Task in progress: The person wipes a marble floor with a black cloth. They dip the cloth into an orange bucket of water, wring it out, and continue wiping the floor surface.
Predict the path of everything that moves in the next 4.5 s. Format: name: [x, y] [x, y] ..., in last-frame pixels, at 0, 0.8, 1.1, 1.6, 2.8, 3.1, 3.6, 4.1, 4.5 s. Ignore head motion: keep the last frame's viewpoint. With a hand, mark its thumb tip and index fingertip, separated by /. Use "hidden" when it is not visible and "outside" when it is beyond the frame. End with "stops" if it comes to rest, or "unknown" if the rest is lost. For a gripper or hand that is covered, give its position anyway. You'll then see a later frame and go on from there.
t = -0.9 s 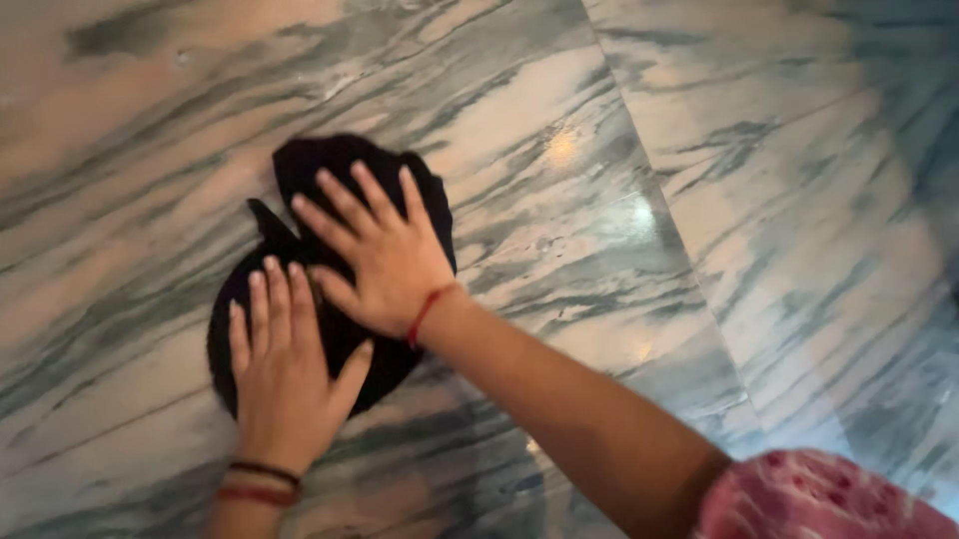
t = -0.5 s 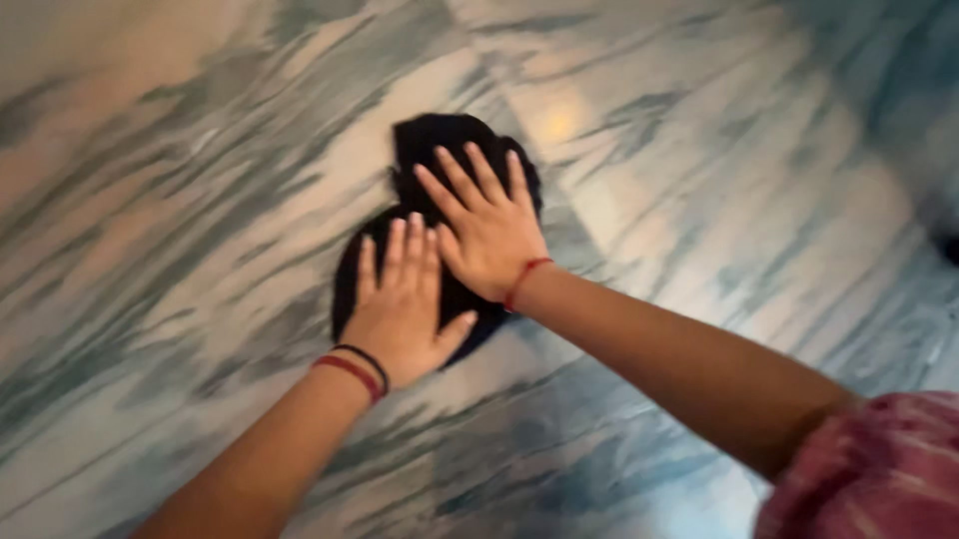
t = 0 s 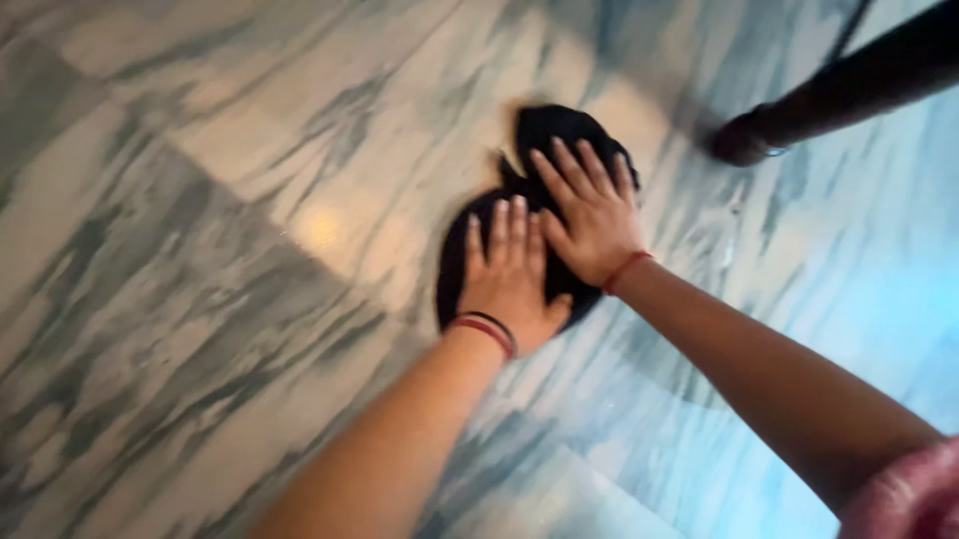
black cloth: [536, 222] [750, 190] [779, 211] [703, 391] [687, 441] [801, 409] [694, 381] [653, 330] [543, 231]
left hand: [566, 299]/[532, 213] [783, 245]/[754, 179] [783, 253]/[761, 189] [675, 410]/[669, 323] [640, 435]/[630, 404] [769, 373]/[727, 348] [625, 356]/[619, 309] [728, 325]/[693, 266] [586, 202]/[570, 156]
right hand: [541, 220]/[537, 155] [754, 160]/[747, 130] [785, 165]/[819, 131] [717, 379]/[760, 339] [731, 458]/[749, 421] [863, 390]/[849, 401] [789, 446]/[778, 396] [700, 431]/[704, 361] [543, 315]/[573, 260]

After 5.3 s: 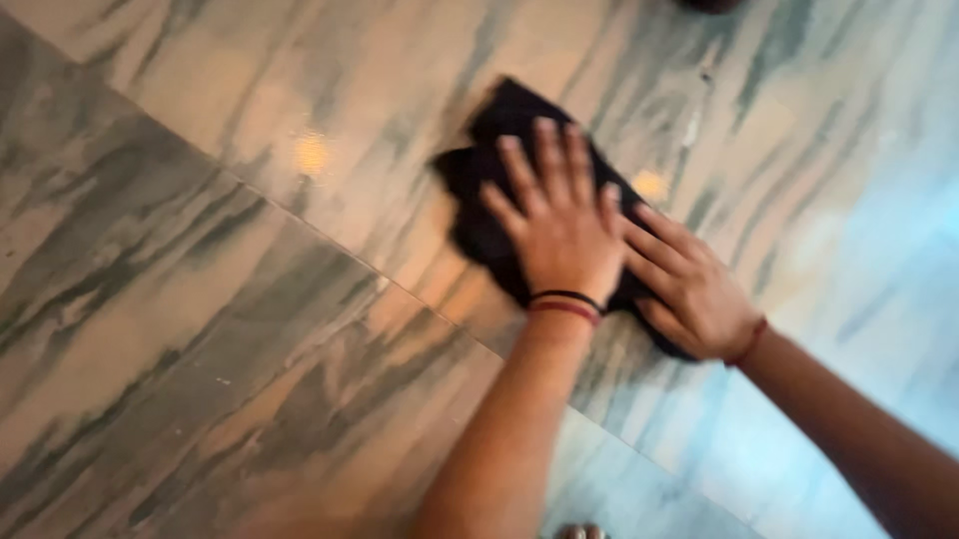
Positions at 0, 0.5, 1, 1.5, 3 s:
black cloth: [547, 210] [493, 263] [306, 275] [348, 140] [300, 246]
left hand: [609, 189]/[566, 128] [546, 259]/[524, 193] [372, 233]/[302, 176] [386, 71]/outside [346, 213]/[296, 136]
right hand: [641, 308]/[613, 246] [520, 392]/[535, 314] [419, 395]/[390, 308] [370, 237]/[362, 141] [348, 345]/[336, 285]

